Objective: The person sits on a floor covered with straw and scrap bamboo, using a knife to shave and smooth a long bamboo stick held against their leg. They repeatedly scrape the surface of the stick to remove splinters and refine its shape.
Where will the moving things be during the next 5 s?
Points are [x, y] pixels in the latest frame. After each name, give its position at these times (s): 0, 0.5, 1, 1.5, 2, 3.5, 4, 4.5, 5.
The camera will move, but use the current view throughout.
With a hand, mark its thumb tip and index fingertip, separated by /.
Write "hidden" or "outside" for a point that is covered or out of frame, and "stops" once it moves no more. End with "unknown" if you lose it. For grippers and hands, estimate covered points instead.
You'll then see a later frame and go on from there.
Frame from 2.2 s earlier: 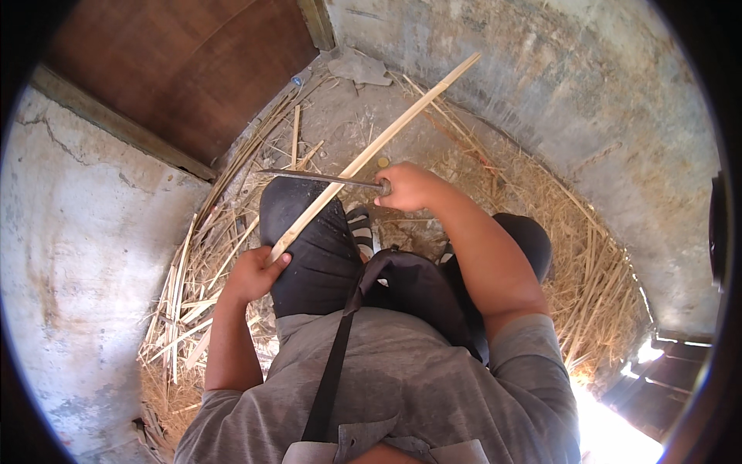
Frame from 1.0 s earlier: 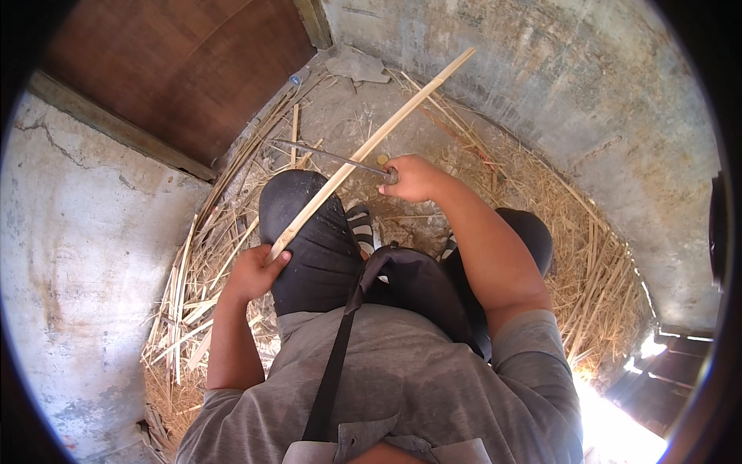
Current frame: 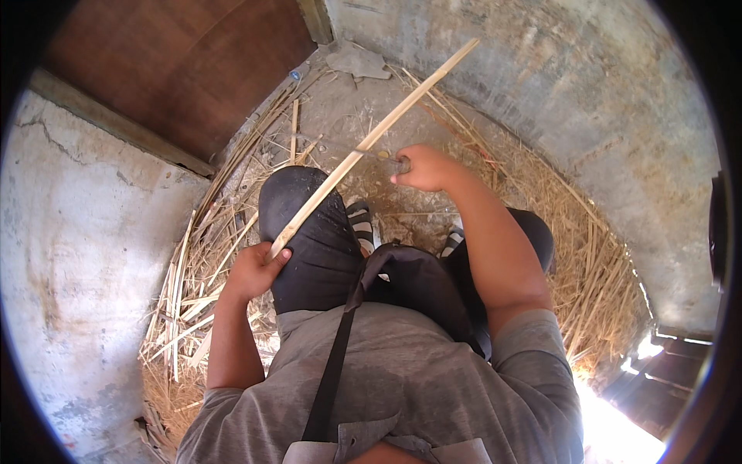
long metal knife: [351, 148] [358, 151] [319, 187] [356, 139] [326, 177] [340, 152] [340, 154] [349, 149] [390, 133]
right hand: [394, 181]/[396, 164] [393, 183]/[397, 164] [378, 206]/[377, 185] [400, 179]/[404, 161] [382, 200]/[381, 180] [387, 189]/[392, 170] [389, 185]/[393, 166] [394, 182]/[398, 167] [407, 170]/[415, 152]

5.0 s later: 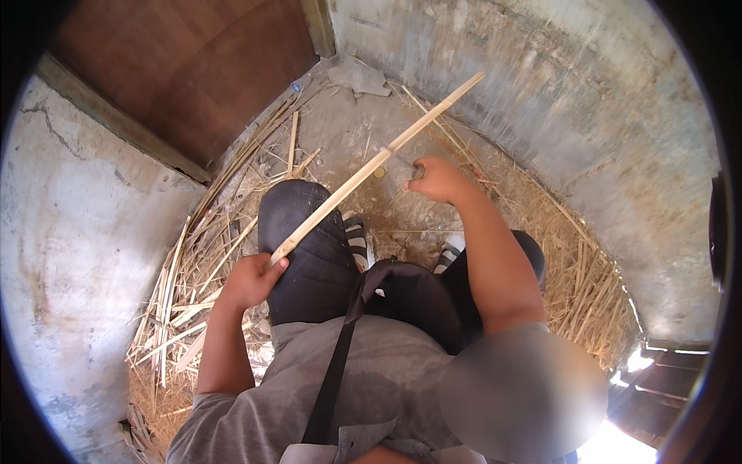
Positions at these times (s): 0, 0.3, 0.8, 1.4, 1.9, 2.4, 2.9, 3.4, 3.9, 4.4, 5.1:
long metal knife: [390, 151] [320, 209] [343, 188] [367, 169] [394, 145] [331, 191] [361, 171] [348, 166] [335, 175] [353, 155] [328, 192]
right hand: [405, 188]/[413, 170] [376, 223]/[378, 202] [382, 215]/[386, 195] [392, 202]/[397, 182] [404, 183]/[414, 168] [381, 214]/[383, 194] [390, 205]/[394, 184] [388, 200]/[395, 185] [383, 208]/[387, 188] [389, 197]/[394, 180] [381, 215]/[384, 191]

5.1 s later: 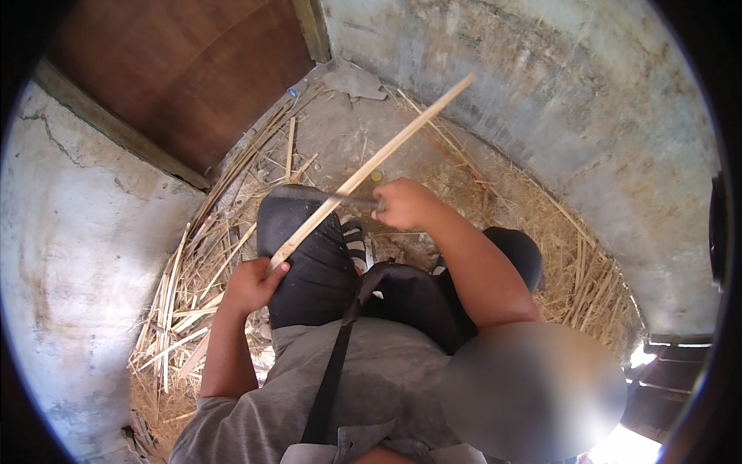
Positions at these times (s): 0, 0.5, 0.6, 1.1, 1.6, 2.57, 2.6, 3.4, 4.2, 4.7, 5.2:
long metal knife: [328, 196] [393, 152] [354, 181] [406, 138] [327, 194] [361, 157] [368, 152] [351, 156] [345, 167] [341, 189] [326, 197]
right hand: [380, 218]/[383, 195] [406, 185]/[415, 170] [386, 206]/[390, 190] [415, 178]/[424, 161] [382, 213]/[382, 195] [397, 193]/[403, 176] [399, 190]/[407, 175] [391, 199]/[396, 181] [390, 202]/[394, 184] [389, 210]/[390, 188] [381, 216]/[385, 198]

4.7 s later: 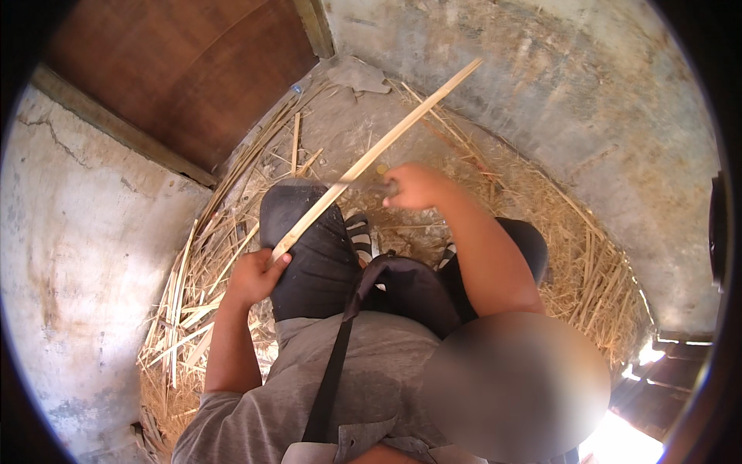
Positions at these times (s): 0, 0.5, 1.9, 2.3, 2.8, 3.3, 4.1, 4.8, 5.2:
long metal knife: [342, 182] [328, 191] [375, 155] [348, 180] [391, 142] [328, 188] [357, 152] stops
right hand: [391, 202]/[392, 180] [383, 208]/[386, 190] [396, 188]/[404, 171] [385, 206]/[386, 187] [408, 178]/[418, 163] [377, 212]/[380, 195] [395, 192]/[401, 173] stops

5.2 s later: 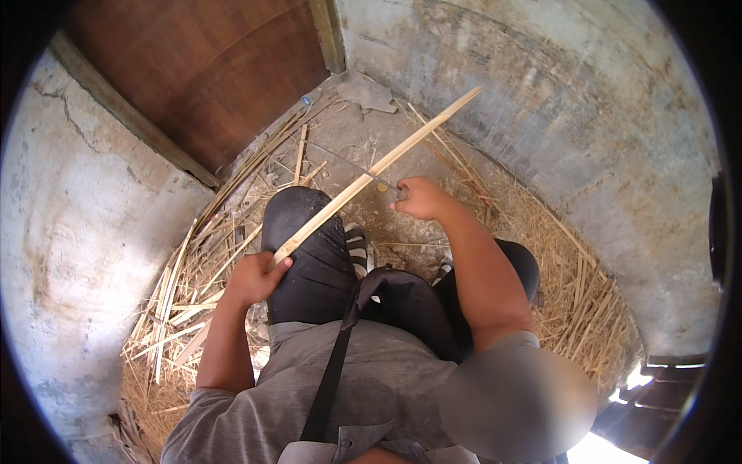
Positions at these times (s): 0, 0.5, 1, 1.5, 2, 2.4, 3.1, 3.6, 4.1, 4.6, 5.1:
long metal knife: [359, 168] [394, 163] [356, 192] [332, 201] [385, 163] [385, 164] [356, 187] [332, 201] [394, 163] [331, 198] [375, 162]
right hand: [393, 207]/[399, 189] [407, 202]/[416, 184] [389, 218]/[391, 200] [378, 229]/[381, 210] [403, 201]/[412, 183] [400, 199]/[409, 186] [389, 215]/[394, 196] [377, 228]/[380, 209] [402, 197]/[414, 182] [375, 227]/[380, 210] [398, 201]/[409, 185]

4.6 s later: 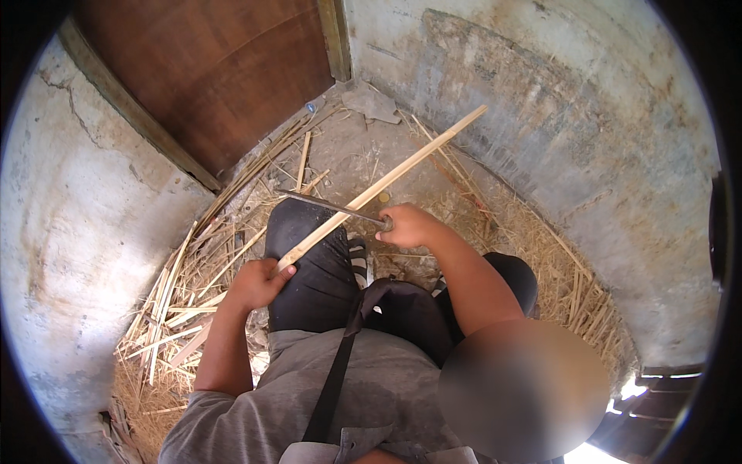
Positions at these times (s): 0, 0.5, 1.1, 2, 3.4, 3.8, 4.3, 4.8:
long metal knife: [336, 208] [380, 173] [356, 193] [395, 171] [376, 178] [340, 194] [362, 180] [353, 198]
right hand: [379, 238]/[383, 221] [402, 213]/[412, 197] [392, 225]/[397, 208] [404, 210]/[414, 194] [399, 218]/[407, 201] [385, 233]/[388, 214] [395, 221]/[401, 204] [390, 225]/[395, 208]

